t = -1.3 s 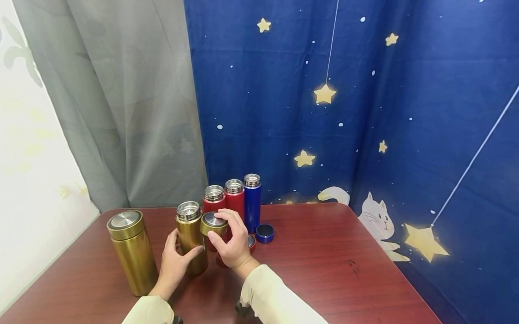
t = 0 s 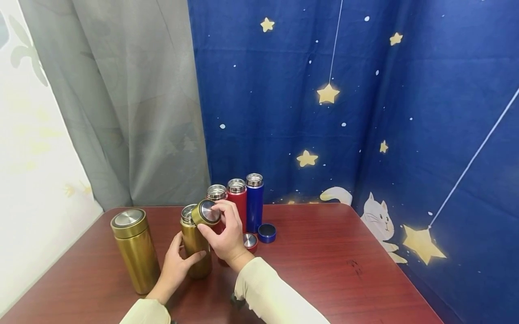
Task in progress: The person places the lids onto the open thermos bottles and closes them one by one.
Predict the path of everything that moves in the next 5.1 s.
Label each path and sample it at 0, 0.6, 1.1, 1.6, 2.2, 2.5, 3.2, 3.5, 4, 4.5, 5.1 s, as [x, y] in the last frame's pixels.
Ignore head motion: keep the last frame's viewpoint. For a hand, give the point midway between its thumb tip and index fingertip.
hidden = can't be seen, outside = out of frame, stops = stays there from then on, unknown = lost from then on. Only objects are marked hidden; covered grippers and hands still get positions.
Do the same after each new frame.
gold thermos lid with steel top: [207, 214] [202, 212] [196, 211] [193, 214] stops
left hand: [191, 240] [192, 241] [192, 242] [194, 243] [190, 228] stops
right hand: [201, 217] [196, 214] [188, 212] [185, 214] [186, 213] [186, 213] [185, 215] [184, 215] stops

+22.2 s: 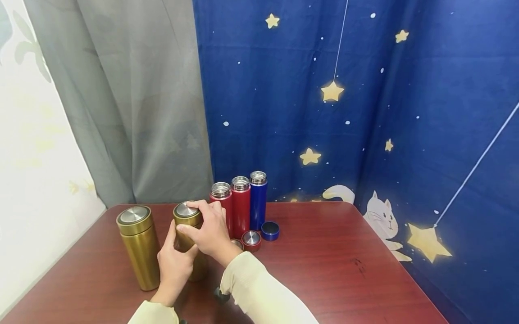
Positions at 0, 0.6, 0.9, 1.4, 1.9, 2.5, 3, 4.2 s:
left hand: [181, 231] [179, 229] [177, 229] [174, 231] [178, 237] [198, 239] [212, 232] [214, 213]
right hand: [177, 215] [173, 213] [174, 209] [186, 214] [200, 221] [212, 237] [219, 245] [225, 253]

